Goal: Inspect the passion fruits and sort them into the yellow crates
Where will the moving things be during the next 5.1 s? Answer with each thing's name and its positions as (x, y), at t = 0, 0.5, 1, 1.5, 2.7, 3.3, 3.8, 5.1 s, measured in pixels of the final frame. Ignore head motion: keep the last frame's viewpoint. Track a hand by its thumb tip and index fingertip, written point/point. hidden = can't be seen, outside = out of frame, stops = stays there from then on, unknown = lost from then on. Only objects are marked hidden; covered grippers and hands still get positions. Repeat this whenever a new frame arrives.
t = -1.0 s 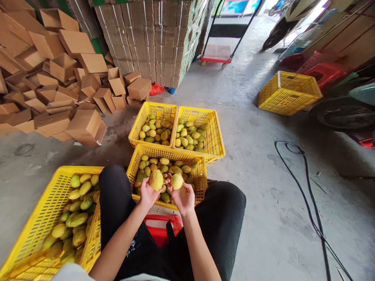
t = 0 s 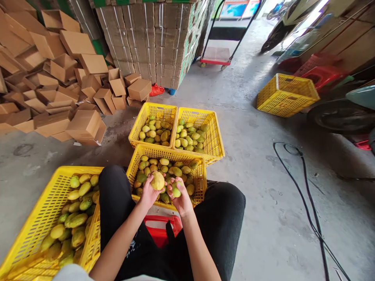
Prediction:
small yellow-green fruit: (176, 190) (176, 182) (178, 187) (177, 186) (176, 183) (177, 188) (176, 184) (174, 182)
right hand: (176, 184)/(177, 181) (183, 181)/(179, 174) (182, 180)/(178, 178) (180, 181)/(177, 176) (182, 183)/(178, 175) (180, 179)/(175, 178) (180, 178)/(174, 175) (181, 182)/(178, 175)

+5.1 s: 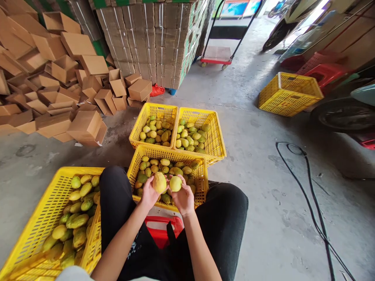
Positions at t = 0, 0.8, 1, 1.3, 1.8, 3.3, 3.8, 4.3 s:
small yellow-green fruit: (175, 183) (175, 185) (178, 190) (178, 191) (181, 191) (178, 194) (176, 187) (175, 189)
right hand: (182, 183)/(179, 176) (182, 182)/(177, 176) (180, 182)/(178, 178) (182, 181)/(179, 182) (184, 182)/(180, 179) (179, 185)/(177, 184) (183, 184)/(179, 178) (179, 181)/(176, 180)

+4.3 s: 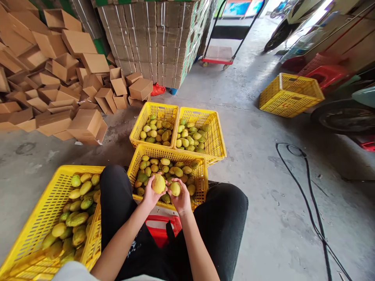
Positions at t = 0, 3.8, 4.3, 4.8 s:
left hand: (156, 175)/(162, 173) (167, 204)/(168, 202) (165, 206)/(165, 204) (159, 198)/(157, 196)

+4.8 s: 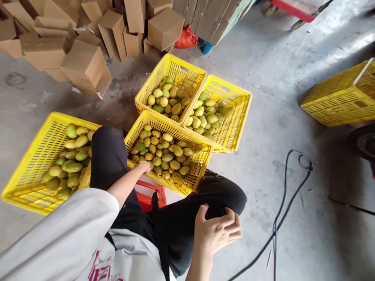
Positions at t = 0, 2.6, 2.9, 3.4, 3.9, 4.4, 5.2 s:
yellow oval fruit: hidden (159, 123) (167, 123) (160, 178) (149, 172) (153, 176) (155, 165)
bumpy yellow-green fruit: hidden hidden (179, 140) (191, 186) (184, 177) (177, 176) (174, 177)
left hand: (153, 168)/(151, 166) (167, 122)/(167, 124) (177, 118)/(176, 121) (169, 173)/(170, 175) (152, 161)/(157, 169) (157, 164)/(161, 174) (152, 159)/(161, 161)
right hand: (206, 204)/(228, 207) (166, 134)/(171, 136) (187, 135)/(179, 133) (203, 176)/(192, 173) (196, 174)/(188, 171) (187, 172)/(179, 169) (181, 174)/(175, 171)

